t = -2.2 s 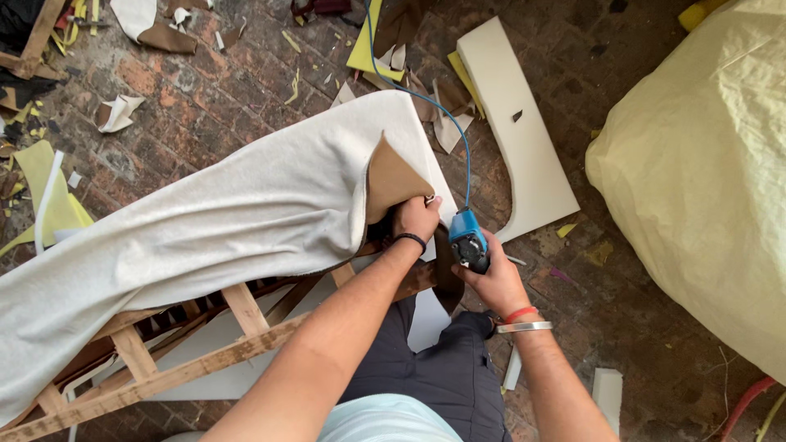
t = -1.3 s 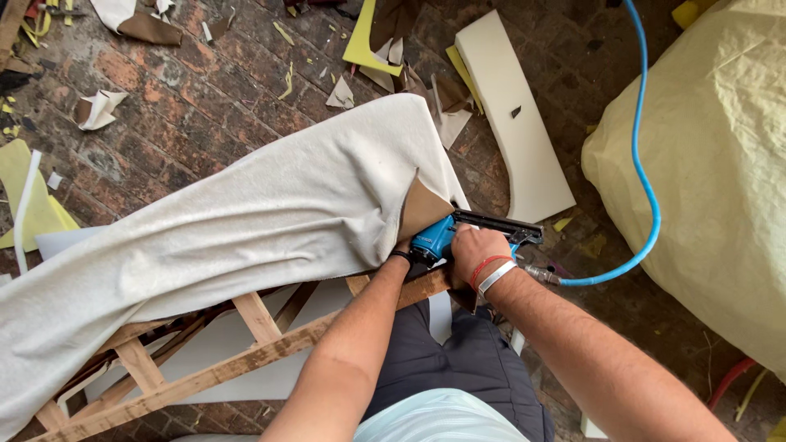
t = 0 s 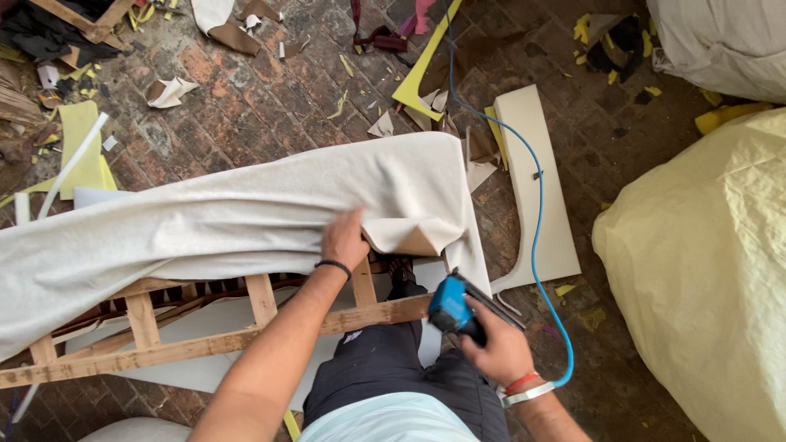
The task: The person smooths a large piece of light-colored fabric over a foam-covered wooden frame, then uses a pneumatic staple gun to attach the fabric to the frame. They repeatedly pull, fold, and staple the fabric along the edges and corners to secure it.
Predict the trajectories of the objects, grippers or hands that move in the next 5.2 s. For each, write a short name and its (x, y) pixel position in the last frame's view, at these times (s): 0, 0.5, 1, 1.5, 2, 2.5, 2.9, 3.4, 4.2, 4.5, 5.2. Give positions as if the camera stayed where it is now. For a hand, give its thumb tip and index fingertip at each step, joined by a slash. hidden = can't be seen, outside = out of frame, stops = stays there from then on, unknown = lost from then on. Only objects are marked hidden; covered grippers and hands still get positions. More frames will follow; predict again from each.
blue pneumatic staple gun: (467, 309) (441, 229) (324, 214) stops
large off-white upholstery fabric: (246, 221) (239, 230) (241, 234) (236, 234) (239, 234) (251, 232) (250, 239) (252, 244) (268, 243) (264, 226) (283, 208)
left hand: (366, 238)/(362, 204) (400, 273)/(406, 269) (411, 273)/(414, 265) (393, 277)/(403, 275) (396, 296)/(401, 297) (401, 295)/(415, 290) (398, 298)/(404, 299) (379, 301)/(394, 302) (396, 173)/(394, 147) (428, 157)/(417, 137) (451, 249)/(455, 243)
right hand: (464, 339)/(467, 296) (443, 264)/(451, 221) (349, 232)/(319, 230) (413, 273)/(407, 255) (415, 286)/(410, 284) (473, 257)/(477, 254) (445, 249)/(448, 250) (455, 284)/(447, 288) (468, 327)/(467, 337) (465, 335)/(464, 346) (466, 336)/(470, 355)

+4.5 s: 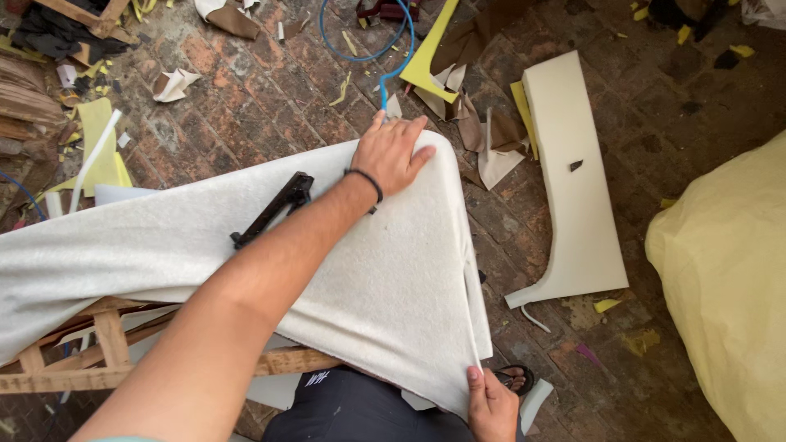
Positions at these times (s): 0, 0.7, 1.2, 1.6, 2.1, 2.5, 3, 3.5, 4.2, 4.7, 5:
blue pneumatic staple gun: (275, 219) (275, 219) (275, 219) (275, 219) (288, 232) (382, 217) (504, 259) (492, 260) (525, 351) (671, 310) outside
large off-white upholstery fabric: (227, 239) (239, 219) (237, 252) (244, 240) (219, 238) (252, 234) (263, 238) (268, 234) (264, 241) (217, 231) (198, 231)
left hand: (427, 150)/(417, 123) (452, 268)/(459, 260) (467, 270)/(435, 273) (460, 264)/(444, 275) (478, 276)/(468, 279) (470, 248)/(460, 254) (469, 249)/(459, 267) (468, 254)/(456, 269) (476, 260)/(458, 278) (451, 235)/(441, 237) (676, 308)/(631, 225)
right hand: (473, 368)/(474, 379) (471, 374)/(478, 397) (458, 371)/(458, 389) (464, 333)/(483, 328) (303, 239)/(273, 222) (414, 241)/(396, 200) (518, 289)/(532, 279) (510, 290)/(520, 278) (539, 378)/(554, 330) (613, 311)/(611, 290) outside/(721, 237)

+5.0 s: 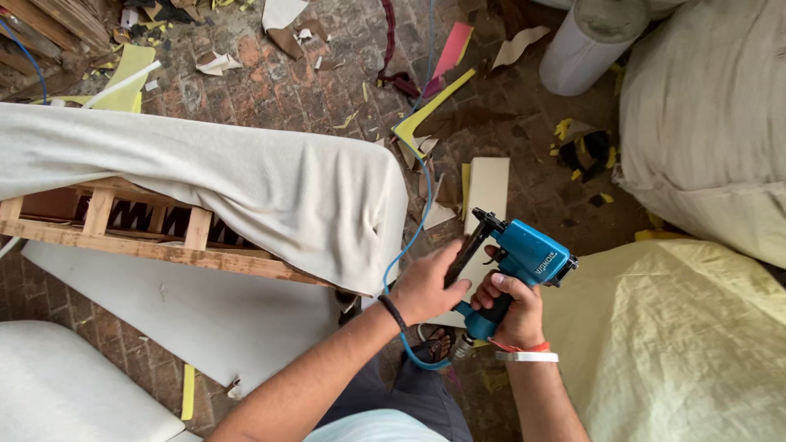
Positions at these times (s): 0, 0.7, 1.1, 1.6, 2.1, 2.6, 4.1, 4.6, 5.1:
blue pneumatic staple gun: (510, 270) (582, 158) outside outside outside outside outside outside outside
left hand: (465, 280)/(460, 237) (523, 142)/(513, 152) outside outside outside outside outside outside outside
right hand: (497, 278)/(488, 249) (604, 161)/(593, 136) outside outside outside outside outside outside outside

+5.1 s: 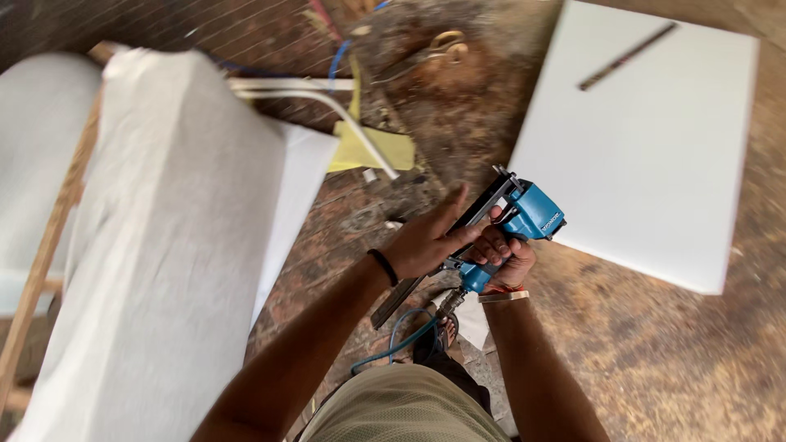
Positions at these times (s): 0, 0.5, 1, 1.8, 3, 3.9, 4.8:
blue pneumatic staple gun: (506, 227) (163, 358) outside outside outside outside outside
left hand: (472, 229)/(461, 185) (208, 328)/(246, 323) outside outside outside outside (58, 439)/(75, 436)
right hand: (516, 241)/(495, 210) (265, 302)/(239, 296) outside outside outside outside outside

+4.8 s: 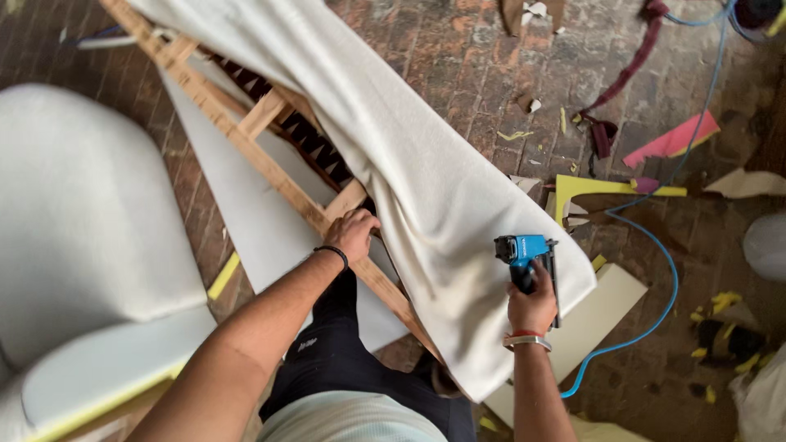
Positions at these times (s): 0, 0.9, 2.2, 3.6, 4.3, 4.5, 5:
blue pneumatic staple gun: (528, 268) (485, 289) stops
large off-white upholstery fabric: (393, 147) (349, 116) (330, 132) (361, 183) (374, 186) (376, 184) (364, 197)
left hand: (367, 234)/(376, 222) (377, 171)/(378, 169) (329, 200)/(319, 199) (417, 172)/(418, 184) (352, 247)/(387, 251) (358, 245)/(392, 250) (423, 214)/(459, 210)
right hand: (509, 283)/(536, 262) (365, 228)/(365, 232) (367, 239)/(372, 235) (365, 240)/(365, 246) (347, 252)/(352, 261) (344, 256)/(351, 265) (342, 250)/(346, 258)

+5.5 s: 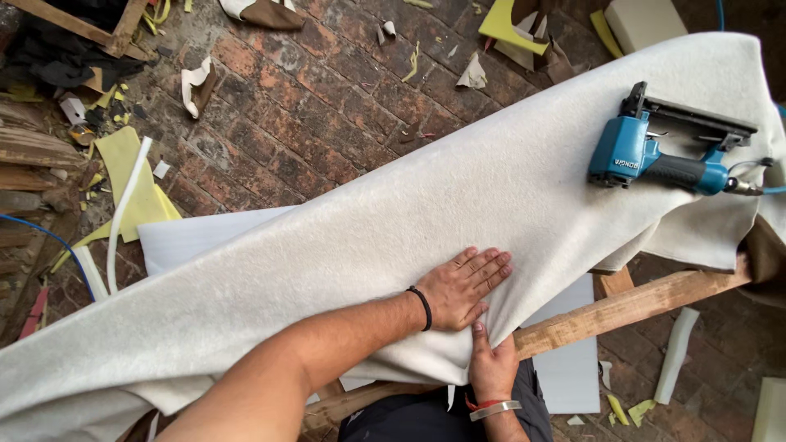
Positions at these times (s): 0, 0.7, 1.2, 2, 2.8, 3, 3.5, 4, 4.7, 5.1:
blue pneumatic staple gun: (664, 145) (664, 145) (664, 145) (664, 145) (664, 145) (664, 145) (664, 145) (582, 210) (465, 295) (519, 287)
large off-white upholstery fabric: (399, 239) (391, 233) (368, 234) (323, 224) (361, 243) (368, 242) (384, 238) (381, 236) (373, 242) (379, 240)
left hand: (488, 305)/(507, 265) (482, 307)/(495, 269) (453, 353)/(460, 321) (418, 231)/(401, 199) (440, 343)/(436, 333) (440, 353)/(441, 343) (450, 339)/(445, 334) (449, 333)/(443, 329) stops
right hand: (477, 325)/(488, 318) (484, 326)/(501, 304) (469, 305)/(478, 291) (454, 225)/(450, 168) (469, 313)/(463, 309) (470, 329)/(465, 325) (577, 239)/(577, 208) (594, 231)/(600, 177) (488, 306)/(495, 288) (521, 302)/(532, 280)

